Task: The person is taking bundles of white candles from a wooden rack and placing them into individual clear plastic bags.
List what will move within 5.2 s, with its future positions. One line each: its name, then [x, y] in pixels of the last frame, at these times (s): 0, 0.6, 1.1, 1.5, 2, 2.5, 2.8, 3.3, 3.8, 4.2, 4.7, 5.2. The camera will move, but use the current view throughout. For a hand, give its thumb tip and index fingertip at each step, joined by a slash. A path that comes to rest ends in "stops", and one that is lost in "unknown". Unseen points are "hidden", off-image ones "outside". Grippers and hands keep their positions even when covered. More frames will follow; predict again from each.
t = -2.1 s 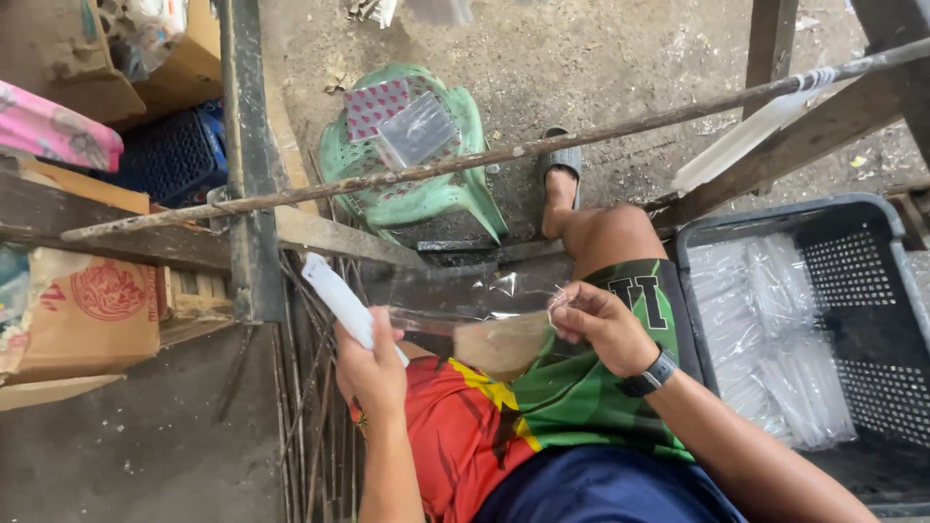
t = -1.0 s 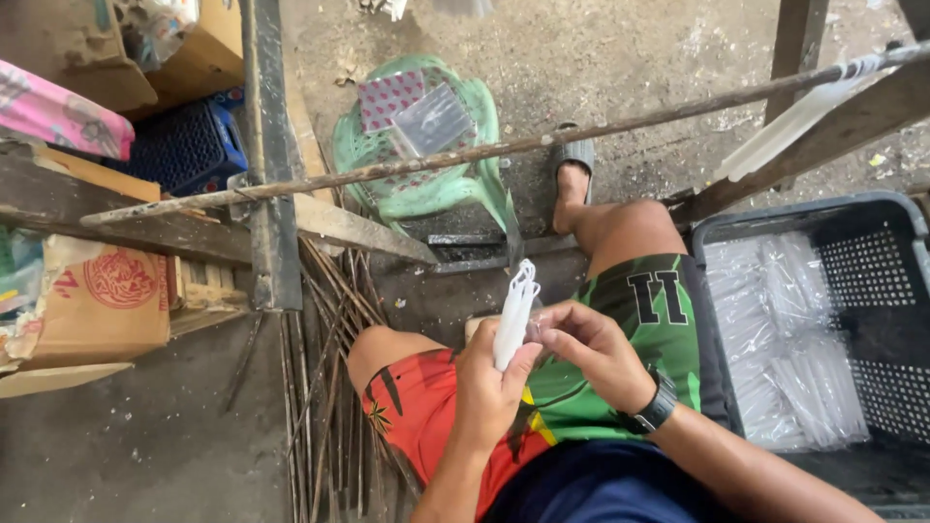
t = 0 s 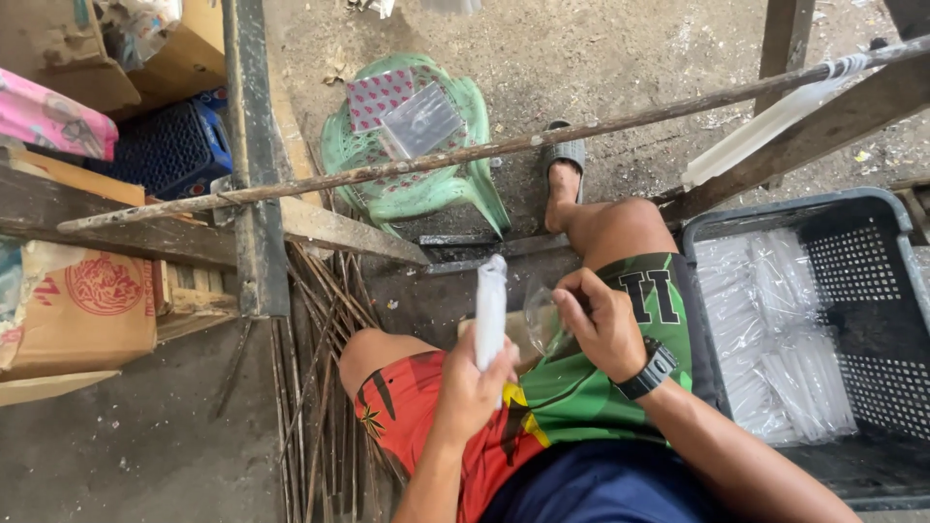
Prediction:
bundle of white candles: [490, 312] [520, 337] [522, 310] [520, 289] [564, 329] [583, 307] [624, 307] [920, 317] [763, 287] [726, 280] hidden hidden
clear plastic bag: [538, 323] [521, 264] [525, 300] [523, 292] [566, 322] [585, 303] [630, 305] [926, 320] [768, 287] [731, 281] hidden hidden
left hand: [511, 344]/[509, 346] [535, 352]/[538, 334] [488, 310]/[517, 324] [510, 326]/[499, 287] [501, 337]/[499, 284] [574, 364]/[565, 350] [582, 364]/[581, 343] [759, 399]/[750, 370] [747, 355]/[733, 344] [742, 348]/[732, 339] [745, 336]/[734, 333] [639, 190]/[616, 153]
right hand: [558, 293]/[557, 299] [492, 354]/[495, 351] [518, 292]/[521, 294] [554, 333]/[549, 314] [569, 318]/[552, 294] [586, 295]/[565, 262] [667, 277]/[640, 262] outside [803, 290]/[797, 280] [741, 305]/[744, 307] [717, 271]/[723, 262] [784, 177]/[816, 130]

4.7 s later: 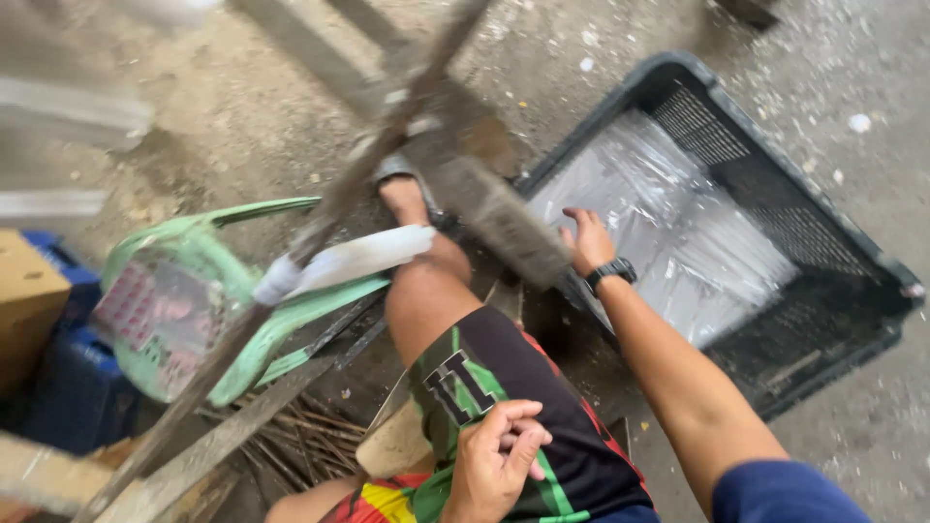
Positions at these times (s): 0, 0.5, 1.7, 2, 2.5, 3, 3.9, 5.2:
bundle of white candles: [360, 257] [360, 257] [380, 430] outside [329, 512] [344, 421] [333, 423] outside
long thin wooden rod: [196, 385] [196, 385] outside hidden hidden hidden hidden hidden
clear plastic bag: hidden hidden hidden hidden [76, 456] [108, 396] [98, 388] outside
left hand: [532, 426]/[533, 408] outside outside outside outside/[341, 519] [334, 449]/[345, 431] [328, 454]/[337, 443] outside
right hand: [564, 230]/[569, 209] [404, 326]/[398, 255] [252, 431]/[260, 412] [241, 506]/[241, 518] [243, 471]/[239, 489] [159, 380]/[160, 380] [134, 392]/[147, 381] outside

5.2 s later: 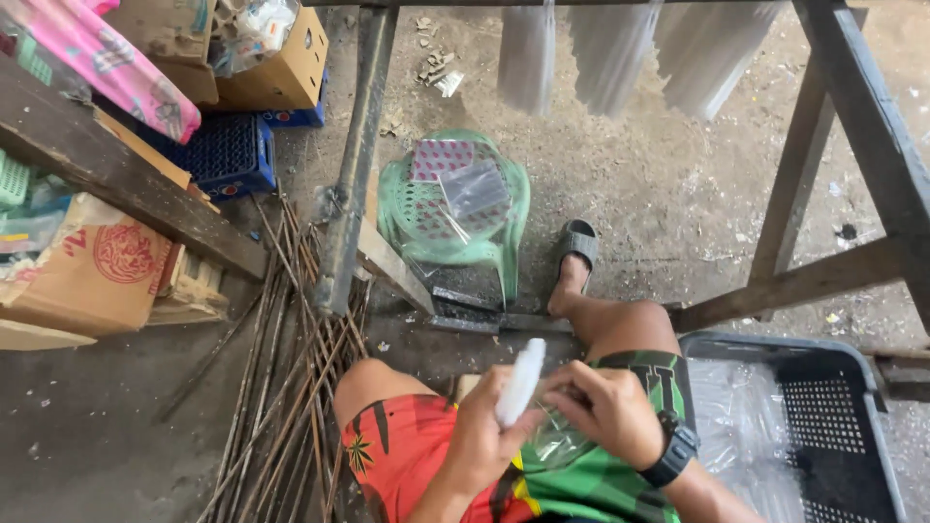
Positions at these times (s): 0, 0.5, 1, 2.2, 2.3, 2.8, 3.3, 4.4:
bundle of white candles: [519, 384] [408, 379] [383, 377] [523, 382] [513, 369] [562, 473] [537, 451] [529, 405]
clear plastic bag: [552, 429] [532, 442] [520, 425] [567, 423] [564, 415] [598, 378] [599, 350] [535, 384]
left hand: [545, 411]/[522, 379] [466, 387]/[461, 390] [431, 378]/[425, 384] [542, 416]/[534, 407] [535, 408]/[529, 403] [587, 502]/[578, 505] [566, 463]/[554, 460] [536, 387]/[545, 394]
right hand: [545, 397]/[550, 390] [600, 466]/[595, 467] [602, 445]/[595, 442] [585, 424]/[579, 404] [581, 423]/[576, 415] [597, 371]/[588, 369] [587, 374]/[585, 373] [545, 362]/[541, 363]

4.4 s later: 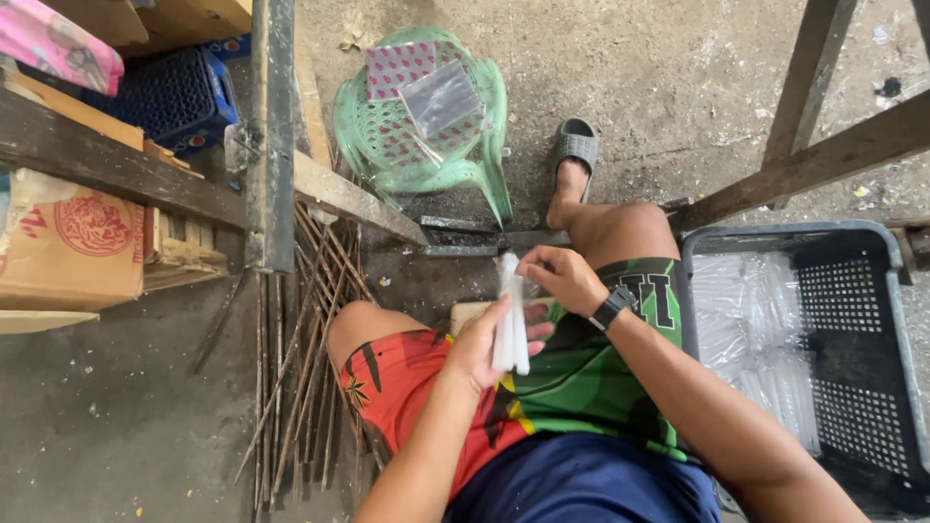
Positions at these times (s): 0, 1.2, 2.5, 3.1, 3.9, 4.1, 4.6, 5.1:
bundle of white candles: [510, 315] [569, 287] [579, 296] [600, 292] [616, 290] [601, 292] [615, 289] [679, 305]
clear plastic bag: [511, 295] [577, 284] [591, 299] [608, 300] [624, 299] [610, 300] [623, 298] [687, 309]
left hand: [515, 297]/[528, 303] [537, 334]/[548, 307] [550, 373]/[530, 369] [554, 367]/[560, 387] [583, 367]/[563, 303] [566, 348]/[559, 325] [541, 338]/[539, 344] [612, 354]/[604, 334]
right hand: [524, 271]/[521, 272] [587, 260]/[565, 238] [603, 291]/[573, 256] [630, 291]/[603, 251] [630, 291]/[608, 255] [616, 299]/[600, 257] [641, 284]/[621, 253] [730, 307]/[701, 272]

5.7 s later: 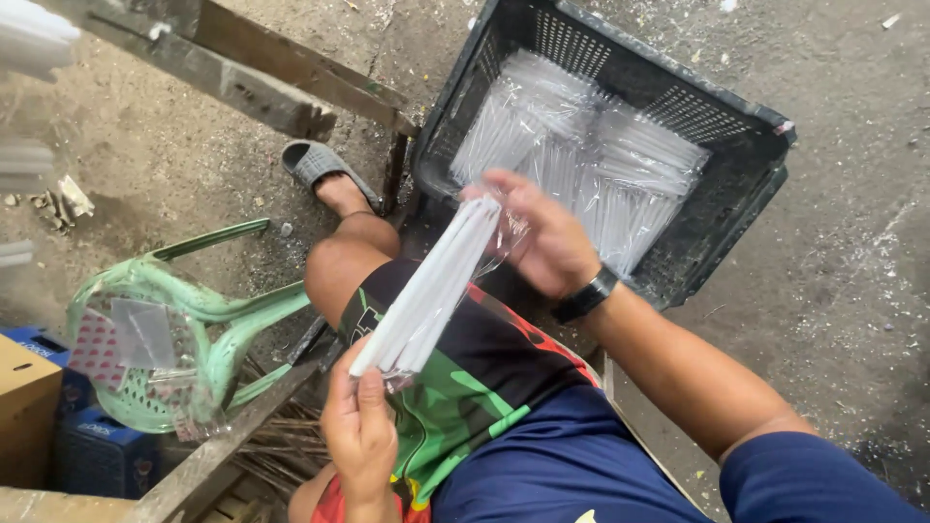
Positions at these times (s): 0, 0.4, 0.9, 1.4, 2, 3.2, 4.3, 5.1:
bundle of white candles: [430, 288] [441, 285] [480, 289] [457, 330] [579, 168] [517, 148] hidden hidden
clear plastic bag: [437, 288] [444, 286] [479, 285] [454, 331] [584, 168] [521, 146] hidden hidden
bundle of white candles: hidden hidden hidden hidden hidden hidden outside [21, 382]
left hand: [367, 370]/[366, 340] [385, 339]/[389, 313] [326, 302]/[331, 291] [418, 354]/[406, 334] [492, 346]/[467, 311] [491, 309]/[469, 283] [352, 424]/[328, 422] [301, 430]/[299, 422]
right hand: [505, 200]/[487, 179] [572, 204]/[568, 188] [479, 299]/[467, 293] [467, 347]/[470, 333] [595, 153]/[587, 150] [522, 189]/[522, 165] outside outside

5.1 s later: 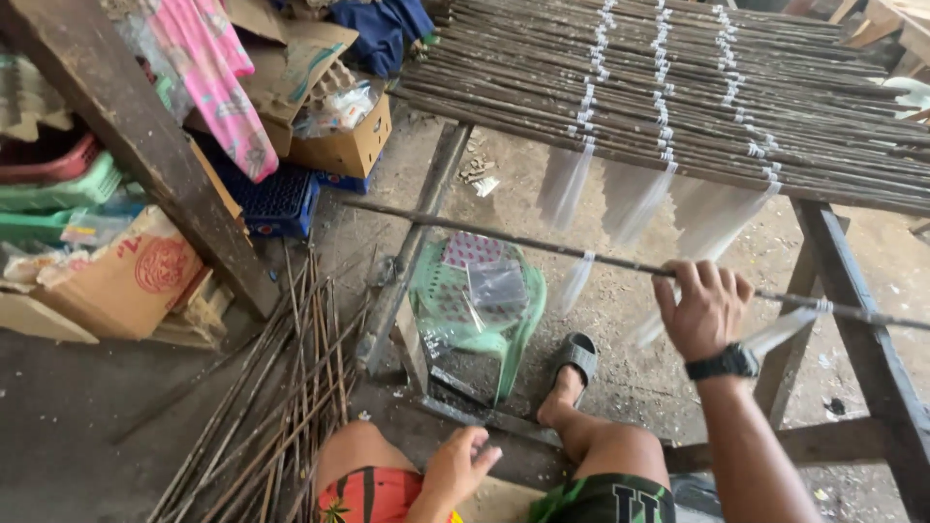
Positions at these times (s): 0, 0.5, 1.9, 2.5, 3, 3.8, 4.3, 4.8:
long thin dark wooden rod: [639, 267] [688, 347] [652, 310] [562, 329] stops
bundle of white candles: [575, 283] [566, 374] [254, 262] [537, 514] [444, 443] [438, 422] [438, 410] [475, 270]
bundle of white candles: [652, 324] [661, 416] [733, 438] [602, 364] stops
bundle of white candles: [779, 333] [797, 432] [889, 479] [715, 397] stops
clear plastic bag: hidden hidden [463, 329] [463, 329] [463, 329] [480, 388] [517, 427] [538, 477]
clear plastic bag: hidden hidden hidden hidden hidden [472, 378] [467, 381] [494, 285]
left hand: [497, 450]/[486, 439] [587, 332]/[582, 349] [240, 215]/[246, 227] [572, 493]/[567, 494] [459, 441]/[455, 447] [462, 419]/[454, 424] [461, 411]/[458, 423] [474, 293]/[462, 295]
right hand: [656, 275]/[667, 273] [650, 356]/[675, 327] [742, 354]/[750, 346] [567, 444]/[529, 432] [500, 347]/[482, 350] [499, 382]/[509, 386] [505, 443]/[504, 438] [552, 510]/outside

